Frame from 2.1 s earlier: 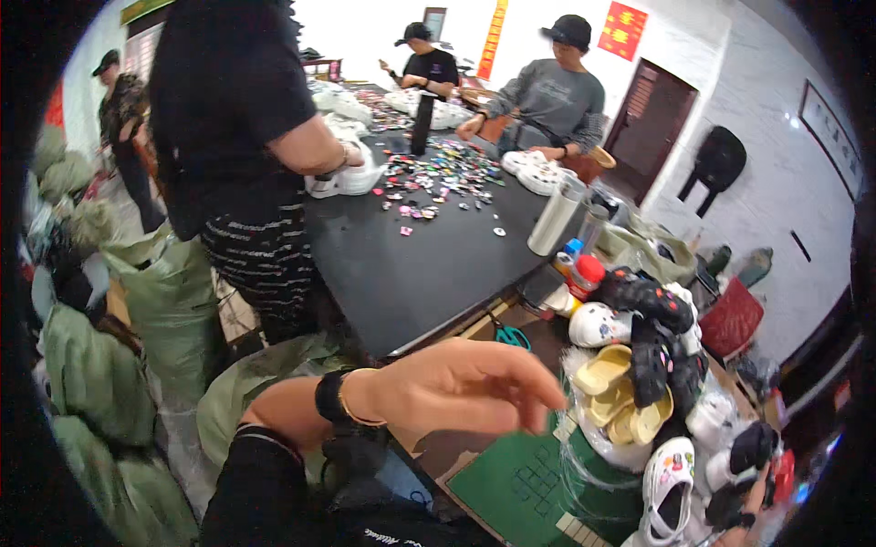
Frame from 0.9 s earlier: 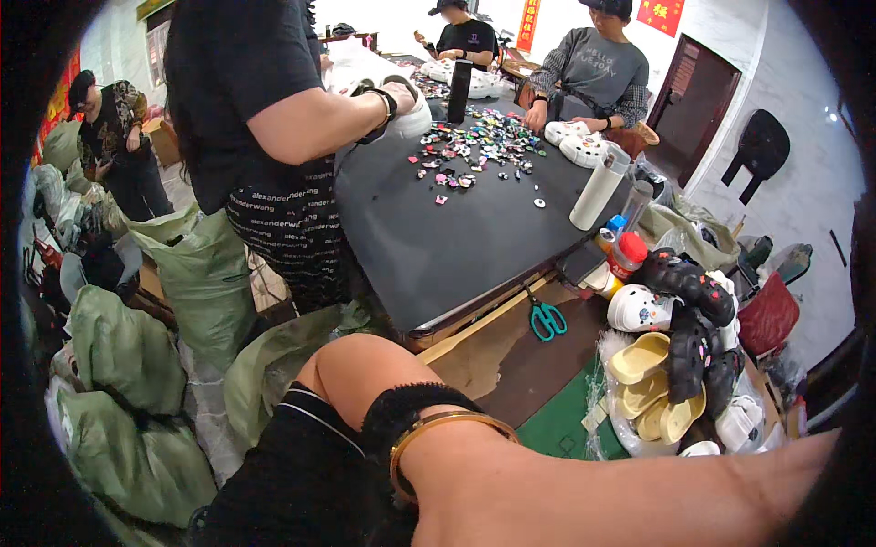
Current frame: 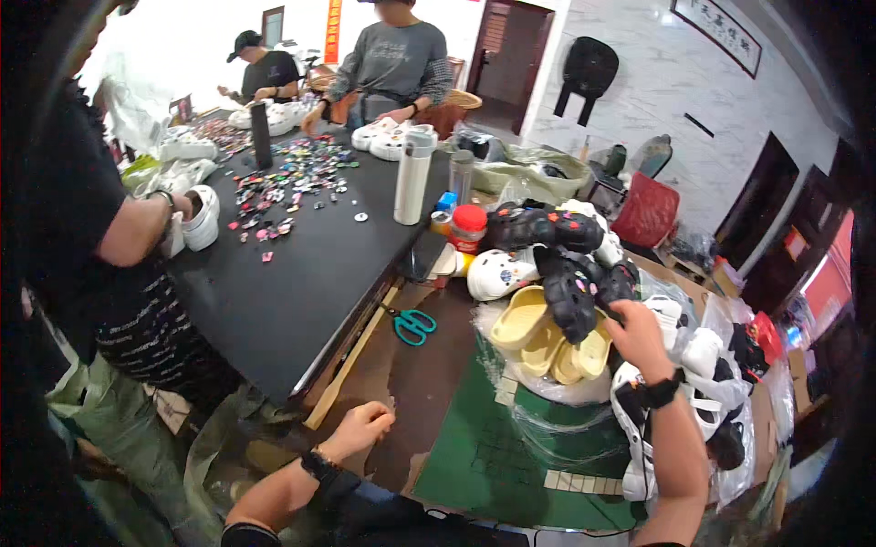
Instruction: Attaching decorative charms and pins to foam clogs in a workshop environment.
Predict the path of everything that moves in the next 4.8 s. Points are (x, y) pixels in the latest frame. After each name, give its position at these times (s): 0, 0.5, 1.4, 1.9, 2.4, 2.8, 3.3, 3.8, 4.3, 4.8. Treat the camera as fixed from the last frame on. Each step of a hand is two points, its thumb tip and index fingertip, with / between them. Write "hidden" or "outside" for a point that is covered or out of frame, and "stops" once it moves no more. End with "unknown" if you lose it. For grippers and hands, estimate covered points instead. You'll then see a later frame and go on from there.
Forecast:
black clog with pale pink charms: (567, 291) (567, 291) (561, 304) (511, 389) (427, 424) (426, 436) (425, 431) stops
black clog with red charms: (619, 284) hidden hidden hidden hidden (615, 286) (638, 282) (550, 399) (499, 444) (495, 455)
crumpled white shoe stuffing: hidden hidden hidden hidden hidden hidden hidden hidden (538, 386) (519, 374)
left hand: (390, 417)/(389, 420) (392, 428)/(392, 426) (397, 427)/(395, 425) (376, 422)/(381, 409) (411, 466)/(394, 418) (423, 463)/(408, 417) (426, 458)/(411, 414) (425, 467)/(410, 418) (418, 464)/(402, 417) (424, 462)/(409, 418)
right hand: (608, 321)/(614, 309) (598, 279)/(615, 261) (586, 278)/(600, 270) (548, 344)/(565, 326) (562, 303)/(577, 288) (602, 313)/(628, 278) (644, 294)/(662, 279) (568, 466)/(599, 409) (518, 426)/(537, 385) (489, 417)/(492, 399)

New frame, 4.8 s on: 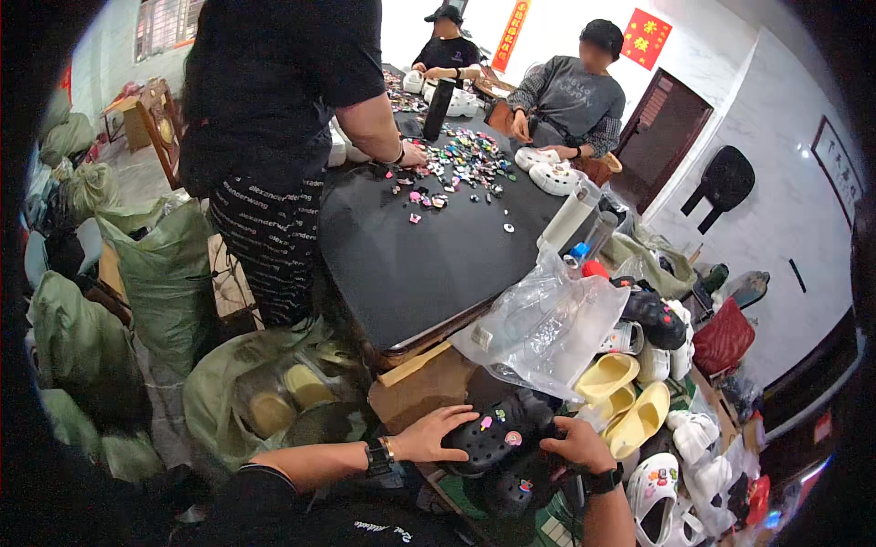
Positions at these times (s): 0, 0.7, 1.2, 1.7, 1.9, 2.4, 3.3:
black clog with pale pink charms: (500, 428) (549, 425) (549, 425) (549, 425) (549, 425) (549, 425) (528, 444)
black clog with red charms: (526, 479) (509, 424) (493, 412) (494, 411) (498, 408) (487, 420) (483, 417)
crumpled white shoe stuffing: (586, 418) (536, 488) (488, 457) (478, 453) (504, 466) (763, 465) hidden
left hand: (468, 456)/(476, 414) (466, 439)/(456, 389) (474, 409)/(466, 372) (467, 440)/(479, 400) (466, 438)/(478, 399) (452, 427)/(469, 392) (453, 429)/(481, 396)
right hand: (543, 443)/(551, 430) (574, 456)/(566, 437) (535, 460)/(532, 443) (485, 469)/(488, 453) (522, 485)/(524, 468) (760, 502)/(763, 500) (523, 472)/(548, 452)

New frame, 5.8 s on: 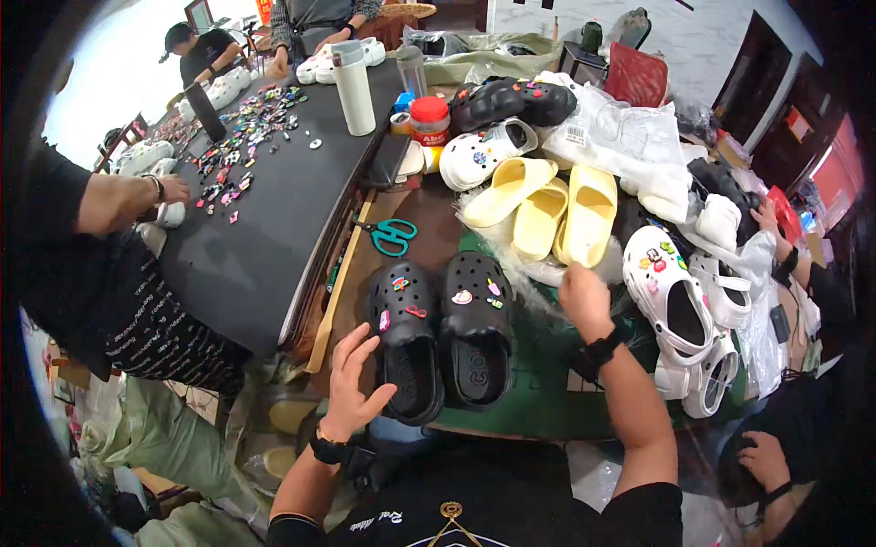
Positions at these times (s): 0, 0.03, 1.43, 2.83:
thin clear plastic tie: (562, 290) (562, 290) (569, 300) (413, 321)
left hand: (395, 385)/(375, 340) (396, 384)/(375, 340) (553, 300)/(553, 299) (399, 342)/(400, 350)
right hand: (563, 279)/(569, 280) (571, 272)/(577, 274) (573, 312)/(574, 309) (492, 347)/(494, 311)

